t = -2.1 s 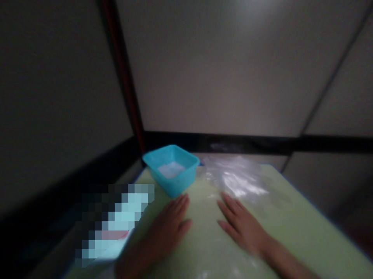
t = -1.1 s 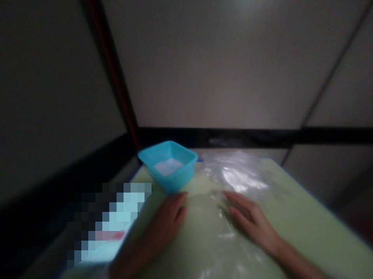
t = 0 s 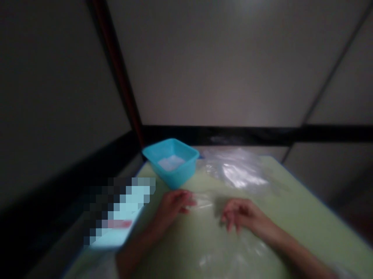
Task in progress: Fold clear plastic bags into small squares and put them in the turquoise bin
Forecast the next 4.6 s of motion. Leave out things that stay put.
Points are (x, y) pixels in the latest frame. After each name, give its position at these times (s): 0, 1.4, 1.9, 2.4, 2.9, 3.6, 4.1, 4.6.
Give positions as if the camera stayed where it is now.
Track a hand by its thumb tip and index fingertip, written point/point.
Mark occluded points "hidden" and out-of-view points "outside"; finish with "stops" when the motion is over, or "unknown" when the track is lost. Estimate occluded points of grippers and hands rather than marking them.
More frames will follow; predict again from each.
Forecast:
clear plastic bag: (216, 234) (223, 234) (224, 241) (225, 243) (222, 245) (222, 251) stops
left hand: (192, 192)/(193, 196) (190, 249)/(193, 253) (199, 221)/(205, 204) (199, 253)/(209, 219) (211, 228)/(215, 201) (209, 242)/(213, 208) (207, 241)/(211, 208) (221, 239)/(223, 207)
right hand: (227, 218)/(225, 217) (257, 180)/(251, 173) (244, 226)/(244, 235) (241, 210)/(241, 215) (221, 225)/(216, 197) unknown

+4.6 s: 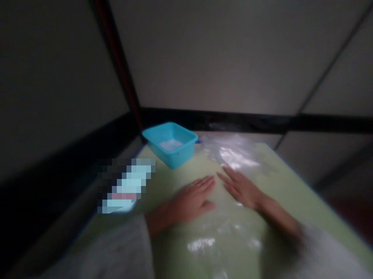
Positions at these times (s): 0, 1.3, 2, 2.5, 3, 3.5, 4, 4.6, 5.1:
clear plastic bag: (216, 217) (208, 216) (208, 215) (208, 216) (207, 217) (208, 217) (209, 218) stops
left hand: (214, 208)/(217, 184) (180, 183)/(184, 174) (184, 184)/(188, 177) (180, 183)/(170, 174) (180, 183)/(179, 182) (191, 193)/(195, 191) (192, 193)/(196, 192) (197, 202)/(203, 181) (197, 205)/(202, 185)
right hand: (225, 187)/(218, 174) (225, 187)/(222, 173) (229, 183)/(224, 171) (228, 186)/(223, 172) (231, 185)/(224, 173) (232, 178)/(229, 179) (233, 193)/(224, 174) (218, 205)/(210, 179) (217, 207)/(208, 183)

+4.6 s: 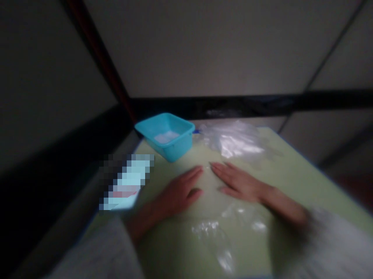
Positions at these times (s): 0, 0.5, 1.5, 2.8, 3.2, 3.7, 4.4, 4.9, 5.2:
clear plastic bag: (213, 208) (214, 208) (214, 209) (226, 216) (226, 215) (222, 215) (222, 209) (220, 206) (215, 202)
left hand: (200, 191)/(204, 171) (201, 194)/(204, 175) (200, 194)/(207, 193) (215, 230)/(228, 224) (204, 211)/(216, 212) (204, 217)/(213, 218) (221, 266)/(238, 221) (223, 263)/(237, 218) (225, 251)/(233, 209)
right hand: (222, 193)/(211, 169) (220, 195)/(210, 172) (236, 171)/(225, 163) (227, 190)/(213, 173) (241, 178)/(230, 179) (233, 187)/(220, 170) (238, 185)/(225, 182) (232, 187)/(220, 174) (230, 188)/(219, 176)

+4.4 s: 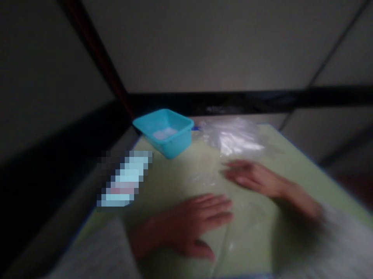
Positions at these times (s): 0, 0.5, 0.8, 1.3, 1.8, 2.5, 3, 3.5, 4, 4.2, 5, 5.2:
clear plastic bag: (220, 206) (219, 203) (214, 200) (212, 198) (212, 198) (212, 200) (208, 201) (208, 202) (209, 204) (210, 206) (209, 206) (212, 207)
left hand: (218, 263)/(236, 219) (221, 259)/(235, 216) (223, 248)/(231, 206) (224, 238)/(229, 201) (227, 241)/(230, 203) (225, 231)/(228, 228) (221, 233)/(226, 229) (228, 246)/(233, 221) (228, 278)/(241, 231) outside/(241, 243) outside/(229, 254) outside/(239, 251)
right hand: (237, 183)/(224, 180) (231, 184)/(219, 172) (228, 185)/(218, 173) (234, 173)/(229, 171) (241, 179)/(244, 184) (235, 176)/(233, 168) (231, 166)/(227, 163) (228, 174)/(225, 170) (227, 175)/(220, 177) (227, 175)/(220, 176) (232, 167)/(226, 170) (231, 170)/(223, 171)

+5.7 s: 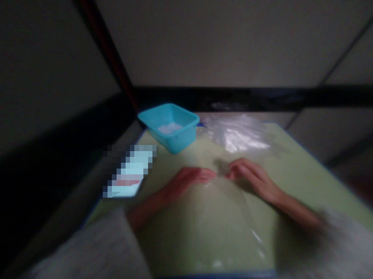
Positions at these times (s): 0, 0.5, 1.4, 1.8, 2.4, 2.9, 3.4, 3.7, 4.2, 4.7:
clear plastic bag: (220, 206) (221, 207) (222, 208) (222, 208) (222, 207) (224, 208) (224, 208) (223, 209) (223, 206) (218, 189)
right hand: (238, 166)/(230, 170) (233, 169)/(226, 171) (229, 171)/(224, 175) (233, 170)/(227, 172) (240, 163)/(241, 173) (242, 159)/(237, 166) (238, 246)/(241, 245) (249, 268)/(252, 268) (252, 257)/(251, 267) (246, 215)/(245, 215)

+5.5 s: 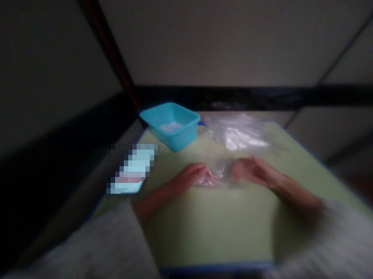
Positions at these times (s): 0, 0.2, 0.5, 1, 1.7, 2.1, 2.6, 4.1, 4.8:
left hand: (211, 170)/(211, 179) (210, 167)/(209, 174) (208, 164)/(206, 171) (207, 161)/(207, 168) (205, 166)/(193, 146) (201, 169)/(204, 156) (200, 170)/(202, 154) (200, 183)/(200, 167) (199, 182)/(199, 162)
right hand: (251, 155)/(235, 172) (254, 177)/(234, 171) (235, 179)/(228, 169) (230, 166)/(225, 164) (231, 170)/(232, 155) (234, 168)/(236, 152) (234, 165)/(236, 154) (238, 167)/(239, 155) (239, 169)/(237, 155)

